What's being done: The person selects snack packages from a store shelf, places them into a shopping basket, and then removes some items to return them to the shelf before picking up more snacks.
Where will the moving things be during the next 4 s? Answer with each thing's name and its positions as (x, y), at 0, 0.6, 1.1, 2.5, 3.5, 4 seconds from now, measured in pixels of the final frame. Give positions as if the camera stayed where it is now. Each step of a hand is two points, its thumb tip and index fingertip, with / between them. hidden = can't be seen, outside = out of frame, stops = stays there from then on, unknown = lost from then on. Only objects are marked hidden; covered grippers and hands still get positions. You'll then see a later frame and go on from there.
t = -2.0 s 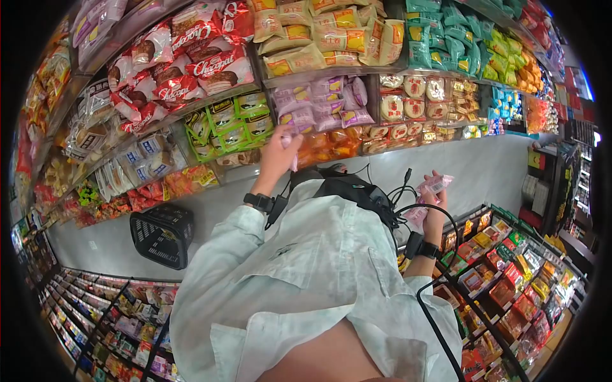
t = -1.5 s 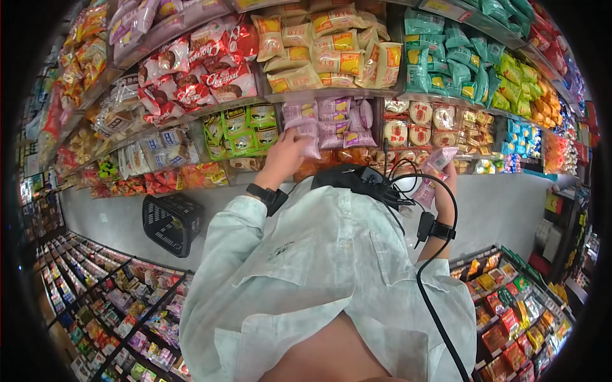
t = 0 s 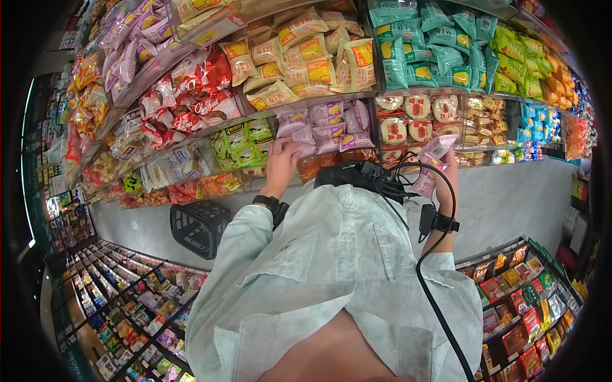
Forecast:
lilac snack packet: (439, 147) (415, 140) (356, 132) (342, 123) hidden hidden
lilac snack packet: (426, 180) (411, 179) hidden (427, 159) (343, 133) (335, 121)
left hand: (299, 152)/(298, 145) (295, 155)/(292, 145) (337, 148)/(331, 130) (353, 128)/(348, 120) (346, 145)/(341, 137) (339, 133)/(324, 121)
right hand: (423, 159)/(433, 137) (403, 156)/(410, 137) (368, 154)/(368, 127) (421, 149)/(427, 141) (397, 152)/(400, 136) (406, 224)/(414, 213)

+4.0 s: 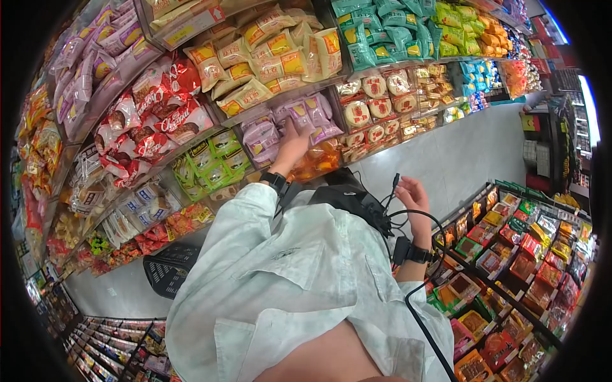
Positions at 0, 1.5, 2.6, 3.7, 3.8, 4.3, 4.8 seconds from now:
left hand: (308, 127)/(288, 120) (281, 307)/(281, 302) outside outside (138, 380)/(138, 376) (132, 349)/(131, 346) (154, 342)/(154, 339)
right hand: (400, 190)/(402, 179) (382, 203)/(381, 206) (253, 224)/(257, 225) (181, 254)/(185, 254) (172, 261)/(175, 261) (100, 302)/(100, 300) (119, 298)/(119, 296)

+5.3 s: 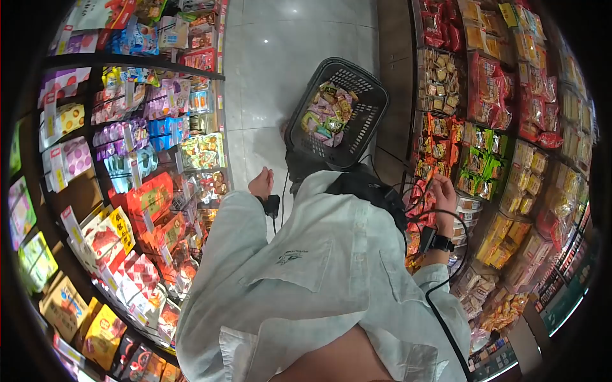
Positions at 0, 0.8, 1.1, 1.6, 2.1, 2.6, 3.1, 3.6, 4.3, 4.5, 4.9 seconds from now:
lilac snack packet: hidden hidden hidden hidden hidden hidden hidden hidden (337, 106) (355, 111) (388, 199)
lilac snack packet: hidden hidden hidden hidden hidden hidden hidden hidden (341, 123) (362, 135) hidden
bunch of lilac snack packets: hidden hidden hidden hidden hidden hidden hidden hidden (332, 115) (351, 125) hidden
left hand: (264, 167)/(268, 170) (290, 159)/(293, 169) (285, 162)/(286, 169) (284, 161)/(280, 163) (284, 161)/(284, 165) (284, 159)/(286, 167) (283, 160)/(286, 167) (283, 158)/(286, 165) (283, 163)/(283, 168) (281, 172)/(280, 171) (316, 152)/(321, 146)
right hand: (435, 180)/(435, 176) (337, 114)/(337, 115) (325, 118)/(326, 106) (322, 117)/(327, 104) (317, 110)/(316, 105) (319, 115)/(319, 106) (314, 121)/(313, 108) (319, 122)/(316, 114) (336, 112)/(337, 106) (355, 120)/(359, 107) (385, 211)/(394, 190)

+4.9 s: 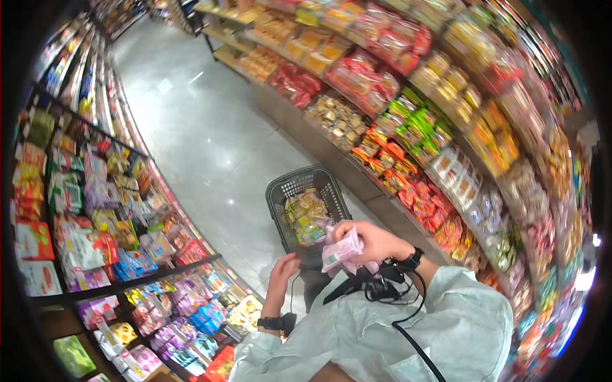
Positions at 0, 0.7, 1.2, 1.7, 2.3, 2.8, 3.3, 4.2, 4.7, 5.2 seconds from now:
lilac snack packet: (342, 249) (400, 326) (422, 323) (442, 340) (479, 355) (496, 338) (513, 305) (513, 279) stops
lilac snack packet: hidden hidden (411, 346) (425, 356) (467, 364) (485, 350) (505, 325) (505, 299) (515, 297) (517, 284)
bunch of lilac snack packets: hidden hidden (421, 328) (446, 343) (472, 351) (498, 336) (513, 304) (517, 297) (518, 295) (509, 288)
left hand: (291, 261)/(294, 253) (392, 316)/(394, 306) (419, 316)/(423, 316) (448, 333)/(448, 331) (477, 350)/(476, 347) (500, 340)/(499, 335) (517, 303)/(513, 305) (520, 293)/(517, 293) (521, 290)/(518, 290) (512, 284)/(510, 284)
right hand: (349, 257)/(339, 240) (418, 340)/(416, 328) (429, 341)/(436, 325) (452, 352)/(458, 343) (486, 363)/(492, 358) (506, 340)/(507, 339) (523, 310)/(522, 306) (522, 288)/(518, 284) (527, 293)/(528, 291) (527, 285)/(525, 285)

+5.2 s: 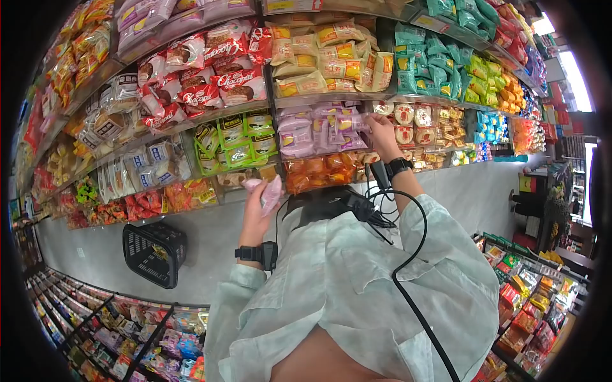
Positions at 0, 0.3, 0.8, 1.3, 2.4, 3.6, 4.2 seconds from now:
bunch of lilac snack packets: (267, 193) (261, 210) (291, 207) (317, 166) (294, 126) (309, 116) (292, 123)
left hand: (263, 183)/(268, 181) (254, 202)/(261, 200) (290, 201)/(288, 195) (326, 166)/(314, 154) (296, 131)/(287, 118) (320, 125)/(308, 111) (292, 116)/(284, 116)
right hand: (365, 116)/(367, 115) (367, 105)/(367, 107) (367, 117)/(362, 113) (380, 121)/(375, 117) (401, 183)/(398, 180) (452, 182)/(450, 179) (442, 177)/(441, 173)

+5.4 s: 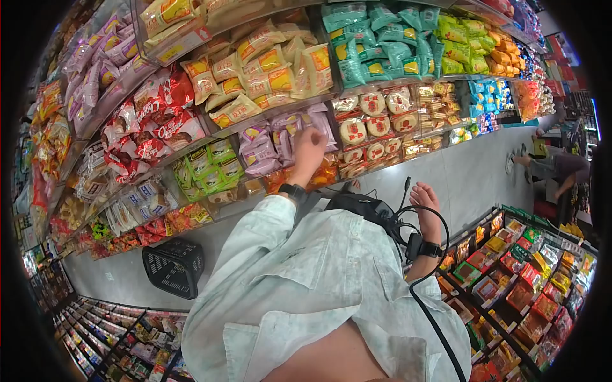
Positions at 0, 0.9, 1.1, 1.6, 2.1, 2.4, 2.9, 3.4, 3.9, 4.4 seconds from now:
left hand: (324, 135)/(317, 133) (294, 282)/(289, 282) (312, 295)/(309, 294) (277, 287)/(277, 288) (308, 318)/(311, 318) (321, 305)/(323, 303) (264, 325)/(265, 321) (229, 315)/(230, 311) (198, 327)/(200, 325) (195, 293)/(199, 296)
right hand: (420, 189)/(418, 184) (420, 202)/(418, 204) (407, 195)/(405, 197) (388, 201)/(387, 204) (327, 210)/(331, 214) (253, 228)/(256, 227) (193, 246)/(195, 246) (167, 243)/(169, 243) (134, 282)/(136, 281) (175, 269)/(176, 265)

